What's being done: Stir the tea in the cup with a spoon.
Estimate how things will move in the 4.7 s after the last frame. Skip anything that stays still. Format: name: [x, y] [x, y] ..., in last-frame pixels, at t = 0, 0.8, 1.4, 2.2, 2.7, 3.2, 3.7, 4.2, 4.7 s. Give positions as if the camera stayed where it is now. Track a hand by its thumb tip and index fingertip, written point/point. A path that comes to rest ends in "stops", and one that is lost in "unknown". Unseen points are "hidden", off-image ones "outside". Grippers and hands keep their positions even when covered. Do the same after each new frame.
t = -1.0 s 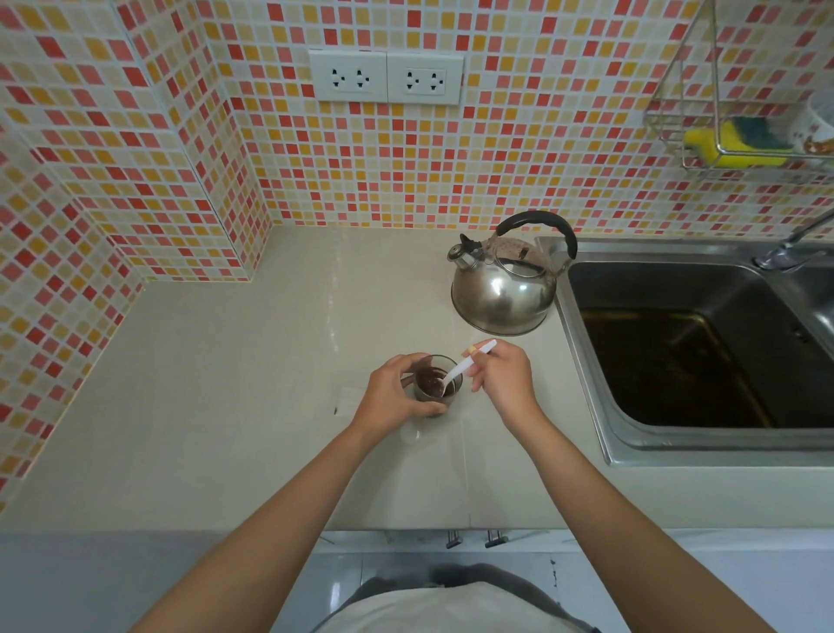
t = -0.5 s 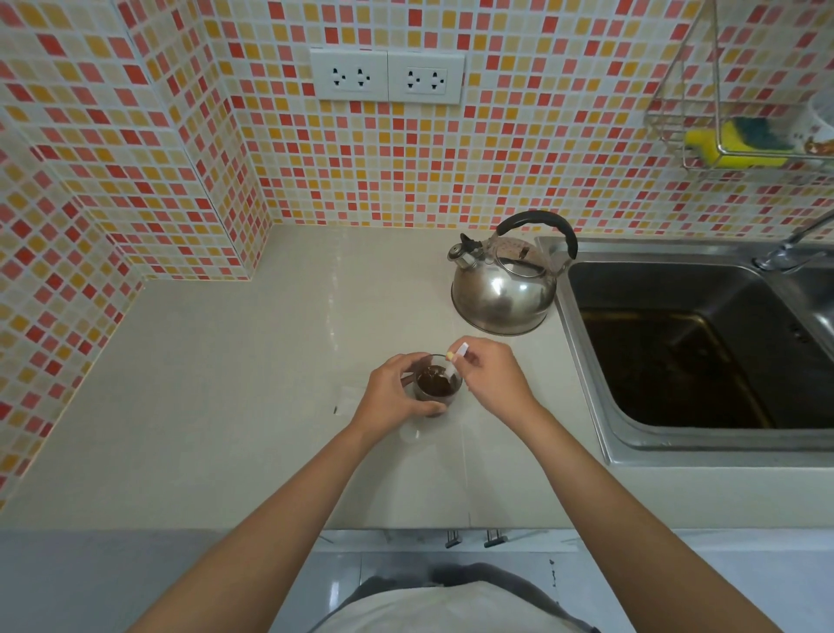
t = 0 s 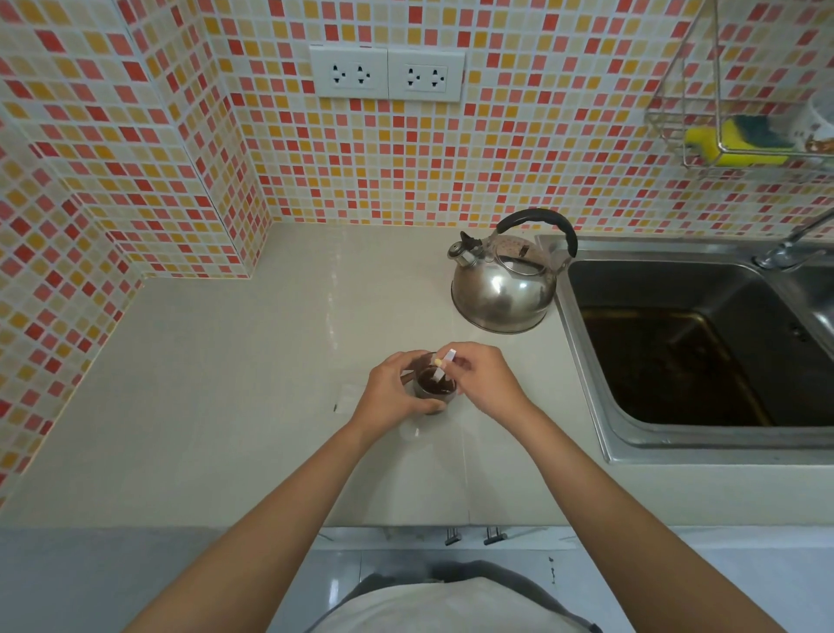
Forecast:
white plastic spoon: [444, 364] [451, 362] [453, 362] [453, 362] [461, 363] [455, 362] [460, 361] stops
right hand: [441, 360]/[435, 369] [451, 357]/[446, 367] [453, 355]/[448, 368] [457, 355]/[450, 366] [467, 352]/[458, 360] [456, 354]/[450, 367] [468, 355]/[459, 360] [458, 359]/[456, 370] [445, 369]/[444, 383]

